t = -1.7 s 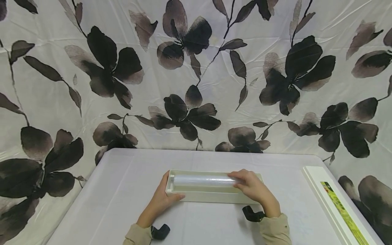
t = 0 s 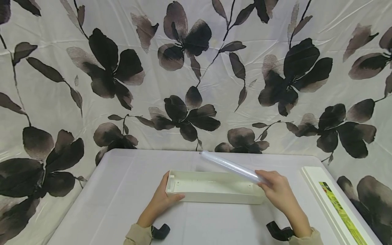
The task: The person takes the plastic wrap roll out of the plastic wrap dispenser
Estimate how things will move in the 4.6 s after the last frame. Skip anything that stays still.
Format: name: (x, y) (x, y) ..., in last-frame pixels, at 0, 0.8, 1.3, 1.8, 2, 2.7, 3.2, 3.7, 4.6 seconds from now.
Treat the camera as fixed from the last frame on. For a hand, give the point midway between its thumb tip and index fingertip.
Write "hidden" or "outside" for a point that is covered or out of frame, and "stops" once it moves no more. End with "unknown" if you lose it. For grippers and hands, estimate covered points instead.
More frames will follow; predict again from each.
clear plastic wrap roll: (239, 169) (263, 169) (280, 175) (292, 181) (295, 185) (301, 200) (305, 203) stops
right hand: (250, 177) (274, 182) (290, 191) (300, 197) (302, 200) (307, 219) (310, 222) stops

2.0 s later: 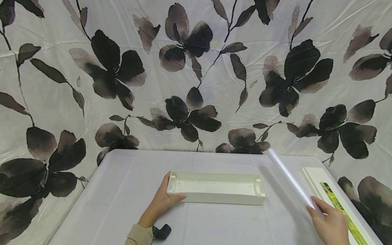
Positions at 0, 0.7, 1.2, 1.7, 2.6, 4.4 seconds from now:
clear plastic wrap roll: (296, 185) (302, 200) (306, 203) stops
right hand: (303, 201) (308, 219) (311, 222) stops

